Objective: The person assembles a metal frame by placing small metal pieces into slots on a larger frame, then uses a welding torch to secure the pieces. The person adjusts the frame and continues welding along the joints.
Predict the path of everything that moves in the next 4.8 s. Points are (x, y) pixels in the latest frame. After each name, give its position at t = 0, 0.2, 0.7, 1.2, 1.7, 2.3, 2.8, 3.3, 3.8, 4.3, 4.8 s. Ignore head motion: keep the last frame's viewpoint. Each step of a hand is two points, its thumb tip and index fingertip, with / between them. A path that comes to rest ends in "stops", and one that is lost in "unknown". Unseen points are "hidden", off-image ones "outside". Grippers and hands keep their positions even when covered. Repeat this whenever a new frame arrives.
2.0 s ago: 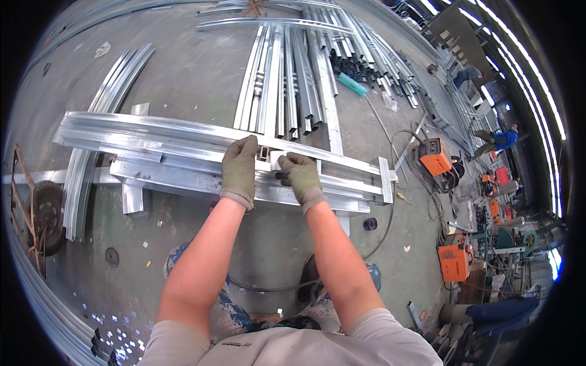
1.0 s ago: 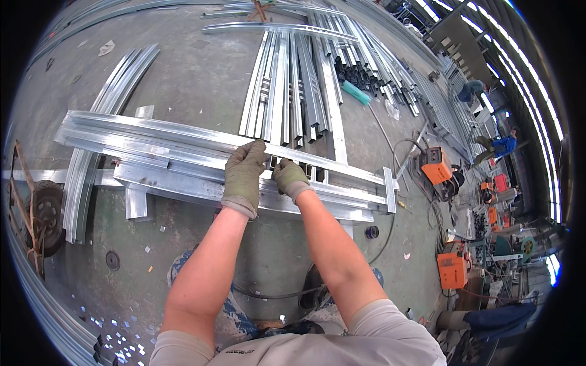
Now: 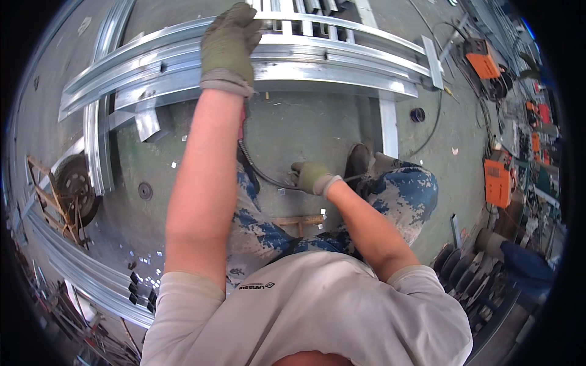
red-handled welding torch: (242, 119) (242, 119) (242, 119) (242, 119) (242, 119) (244, 117) (255, 112) (292, 151) (218, 120) (196, 115) (430, 101)
left hand: (238, 9)/(242, 7) (238, 16)/(240, 15) (238, 29)/(240, 27) (273, 97)/(267, 96) (271, 172)/(271, 175) (273, 163)/(275, 163) (280, 144)/(286, 139) (327, 184)/(322, 170) (289, 180)/(302, 149) (317, 153)/(316, 136) (375, 171)/(362, 163)
right hand: (291, 174)/(293, 171) (286, 180)/(287, 175) (297, 182)/(297, 175) (298, 182)/(298, 176) (289, 192)/(284, 176) (279, 193)/(276, 174) (290, 166)/(292, 151) (291, 163)/(293, 157) (327, 198)/(307, 166) (357, 187)/(344, 149) (412, 127)/(392, 116)

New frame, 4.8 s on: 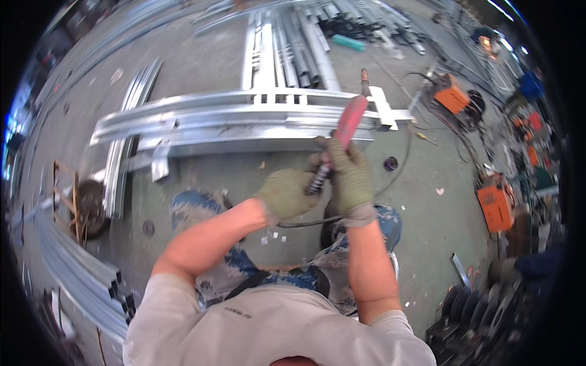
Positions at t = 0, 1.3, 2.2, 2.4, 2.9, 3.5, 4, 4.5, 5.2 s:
red-handled welding torch: (349, 124) (274, 100) (305, 109) (300, 114) (315, 116) (296, 125) (297, 117) (296, 114) (300, 120)
left hand: (318, 192)/(310, 190) (306, 183)/(291, 191) (306, 183)/(294, 191) (305, 180)/(295, 188) (307, 177)/(300, 180) (301, 110)/(307, 118) (326, 123)/(328, 123) (327, 151)/(327, 133) (285, 97)/(297, 101)
right hand: (327, 142)/(318, 142) (292, 125)/(291, 130) (309, 125)/(304, 131) (308, 129)/(304, 137) (320, 129)/(316, 138) (292, 154)/(289, 151) (303, 179)/(298, 167) (323, 164)/(312, 150) (309, 136)/(293, 137)

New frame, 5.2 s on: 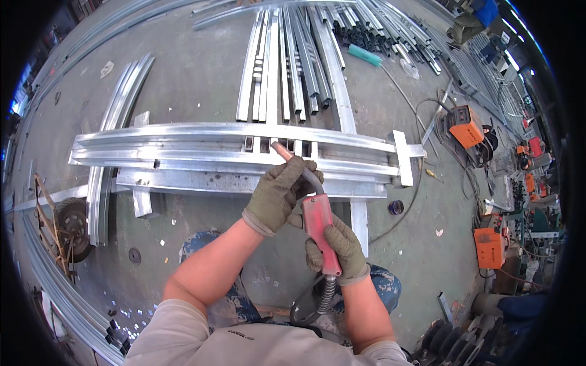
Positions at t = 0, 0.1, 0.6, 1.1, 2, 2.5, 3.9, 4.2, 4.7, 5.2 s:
red-handled welding torch: (319, 227) (320, 226) (340, 210) (341, 207) (327, 198) stops
left hand: (298, 162)/(312, 168) (300, 160)/(314, 167) (308, 160)/(312, 158) (306, 158)/(301, 149) (315, 153)/(303, 124) (312, 152)/(303, 125) (311, 152)/(304, 125) (312, 151)/(303, 126) (310, 150)/(303, 127) (299, 138)/(292, 115)
right hand: (324, 232)/(302, 218) (325, 226)/(305, 212) (344, 199)/(333, 194) (346, 196)/(335, 196) (327, 185)/(320, 187) (331, 184)/(324, 183) (329, 182)/(321, 182) (331, 182)/(323, 181) (328, 182)/(320, 182) (324, 185)/(317, 182)

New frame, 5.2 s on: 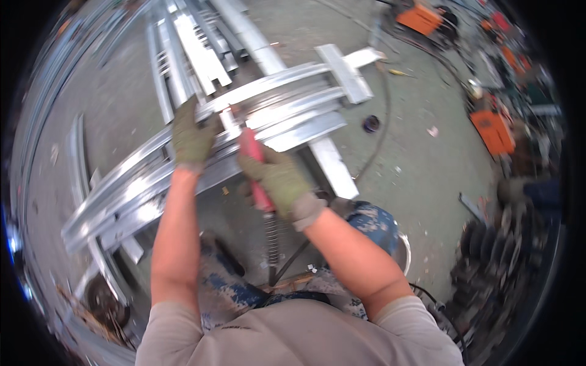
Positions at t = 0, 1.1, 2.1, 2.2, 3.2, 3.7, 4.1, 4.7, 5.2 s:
red-handled welding torch: (255, 165) (261, 170) (251, 170) (251, 170) (250, 169) (250, 169) (251, 169) (256, 165) (240, 180)
left hand: (212, 114)/(194, 97) (205, 136)/(182, 114) (224, 126)/(204, 109) (224, 125)/(204, 109) (225, 125)/(207, 109) (223, 125)/(206, 108) (226, 124)/(207, 108) (219, 132)/(198, 109) (205, 138)/(186, 118)
right hand: (240, 159)/(241, 155) (247, 163)/(249, 158) (237, 165)/(240, 161) (237, 165)/(240, 161) (238, 162)/(240, 159) (238, 164)/(240, 159) (239, 162)/(242, 157) (243, 156)/(244, 152) (227, 176)/(229, 172)

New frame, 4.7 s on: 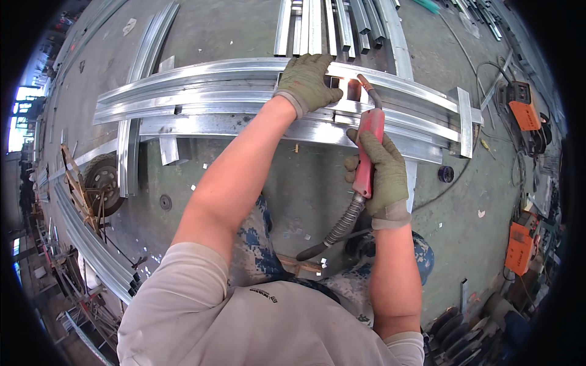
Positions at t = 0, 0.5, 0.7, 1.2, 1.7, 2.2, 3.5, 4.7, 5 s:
red-handled welding torch: (369, 148) (343, 152) (342, 150) (339, 146) (340, 146) (341, 145) (344, 146) (341, 148) (330, 151)
left hand: (335, 91)/(326, 57) (318, 87)/(309, 56) (319, 86)/(310, 56) (320, 83)/(310, 56) (320, 85)/(310, 59) (321, 85)/(312, 57) (322, 83)/(311, 55) (299, 87)/(291, 56) (301, 86)/(291, 55)
right hand: (367, 132)/(361, 128) (336, 140)/(332, 136) (334, 139)/(332, 135) (332, 135)/(331, 129) (333, 132)/(332, 126) (335, 133)/(334, 126) (339, 131)/(336, 127) (335, 135)/(330, 131) (323, 137)/(318, 136)

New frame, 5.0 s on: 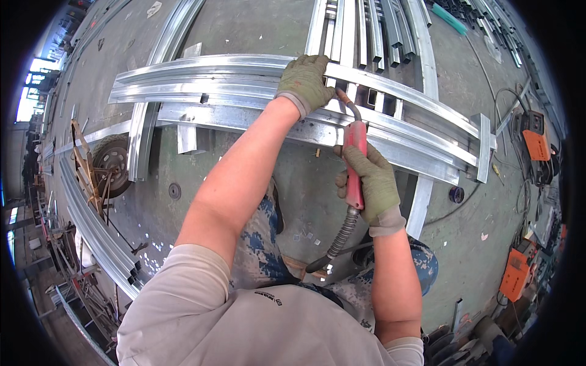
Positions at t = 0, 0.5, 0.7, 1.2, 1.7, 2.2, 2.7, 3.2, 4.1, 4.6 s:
red-handled welding torch: (355, 160) (354, 157) (353, 154) (351, 152) (351, 151) (352, 151) (355, 151) (358, 151) (390, 162) (399, 161)
left hand: (330, 92)/(323, 60) (331, 87)/(324, 61) (329, 85)/(324, 60) (329, 86)/(324, 61) (329, 86)/(325, 61) (330, 85)/(325, 59) (331, 86)/(326, 60) (332, 86)/(327, 62) (308, 67)/(298, 49) (306, 66)/(297, 54)
right hand: (351, 147)/(344, 144) (347, 146)/(345, 140) (347, 142)/(343, 138) (345, 140)/(341, 135) (346, 138)/(341, 135) (347, 139)/(342, 133) (350, 138)/(345, 132) (354, 139)/(349, 132) (391, 149)/(385, 138) (403, 146)/(396, 133)

